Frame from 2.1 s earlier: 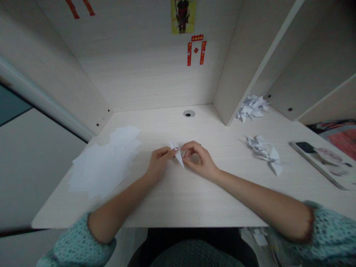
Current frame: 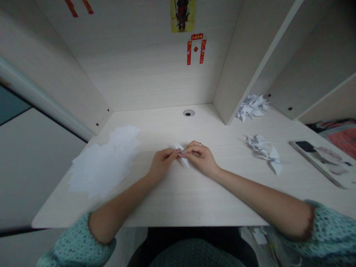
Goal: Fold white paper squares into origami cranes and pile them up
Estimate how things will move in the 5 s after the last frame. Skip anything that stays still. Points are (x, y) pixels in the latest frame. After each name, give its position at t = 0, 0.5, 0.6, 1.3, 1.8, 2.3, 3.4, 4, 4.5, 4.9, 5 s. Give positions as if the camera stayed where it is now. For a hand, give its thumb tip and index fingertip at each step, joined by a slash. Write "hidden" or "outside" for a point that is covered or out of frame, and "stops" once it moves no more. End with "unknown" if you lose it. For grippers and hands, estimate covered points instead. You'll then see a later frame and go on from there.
left hand: (180, 151)/(180, 160) (178, 150)/(179, 157) (177, 149)/(179, 156) (181, 152)/(181, 159) (177, 149)/(177, 157) (178, 149)/(177, 157) (179, 150)/(175, 160) (175, 146)/(180, 155) (174, 146)/(175, 156) (177, 149)/(175, 159) (178, 150)/(176, 159)
right hand: (182, 155)/(182, 156) (182, 154)/(180, 153) (182, 153)/(180, 151) (182, 153)/(184, 151) (183, 151)/(183, 155) (181, 154)/(181, 158) (180, 156)/(182, 160) (187, 152)/(182, 150) (185, 157)/(175, 155) (183, 158)/(177, 157) (182, 158)/(179, 158)

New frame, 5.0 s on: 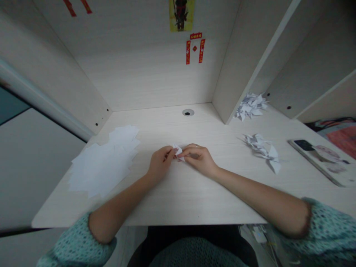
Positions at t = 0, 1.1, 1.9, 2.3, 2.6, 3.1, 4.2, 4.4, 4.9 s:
left hand: (177, 149)/(175, 159) (176, 149)/(175, 158) (173, 149)/(176, 156) (173, 148)/(176, 157) (173, 148)/(177, 157) (177, 148)/(179, 151) stops

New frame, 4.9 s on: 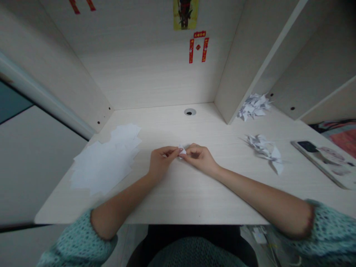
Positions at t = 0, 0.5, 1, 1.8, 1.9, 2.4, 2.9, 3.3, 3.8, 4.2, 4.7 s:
left hand: (181, 150)/(181, 151) (180, 149)/(180, 148) (179, 147)/(176, 149) (182, 152)/(177, 149) (183, 153)/(177, 149) (185, 156)/(179, 141) (184, 156)/(183, 149) (184, 154)/(182, 148) (183, 155)/(184, 152) (182, 154)/(184, 153) (178, 149)/(178, 149)
right hand: (181, 156)/(183, 159) (182, 154)/(183, 156) (184, 153)/(182, 146) (185, 150)/(185, 150) (185, 151)/(184, 151) (186, 152)/(185, 150) (186, 152)/(184, 151) (186, 152)/(184, 151) (185, 153)/(183, 151) (184, 154)/(183, 153) (189, 150)/(186, 143)

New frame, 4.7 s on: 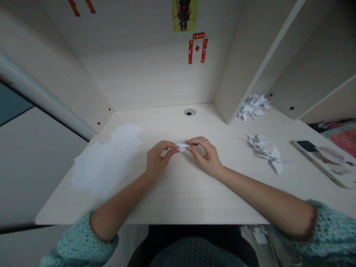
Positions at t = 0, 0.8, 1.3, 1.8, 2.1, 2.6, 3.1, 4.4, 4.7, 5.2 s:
left hand: (178, 149)/(178, 149) (181, 152)/(180, 151) (179, 152)/(178, 150) (179, 153)/(177, 152) (178, 153)/(178, 152) (181, 151)/(180, 147) (181, 151)/(180, 150) (184, 156)/(182, 158) (184, 155)/(183, 158) (180, 146)/(179, 148)
right hand: (189, 150)/(186, 143) (186, 153)/(185, 153) (186, 152)/(186, 152) (186, 154)/(184, 149) (186, 154)/(183, 151) (186, 151)/(184, 151) (185, 151)/(185, 151) (184, 152)/(183, 154) (184, 151)/(184, 154) (186, 145)/(182, 148)

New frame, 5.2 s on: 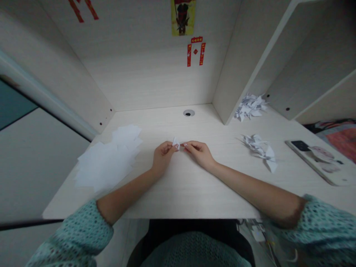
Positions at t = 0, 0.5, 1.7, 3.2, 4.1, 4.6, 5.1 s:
white origami paper crane: (176, 145) (182, 141) (183, 141) (180, 139) stops
left hand: (179, 146)/(178, 148) (186, 143)/(183, 146) (186, 146)/(185, 146) (183, 141)/(182, 144) stops
right hand: (185, 144)/(181, 147) (183, 138)/(182, 142) (186, 137)/(185, 138) (191, 134)/(189, 136) (191, 133)/(186, 134) (189, 138)/(187, 135) (189, 138)/(187, 134)

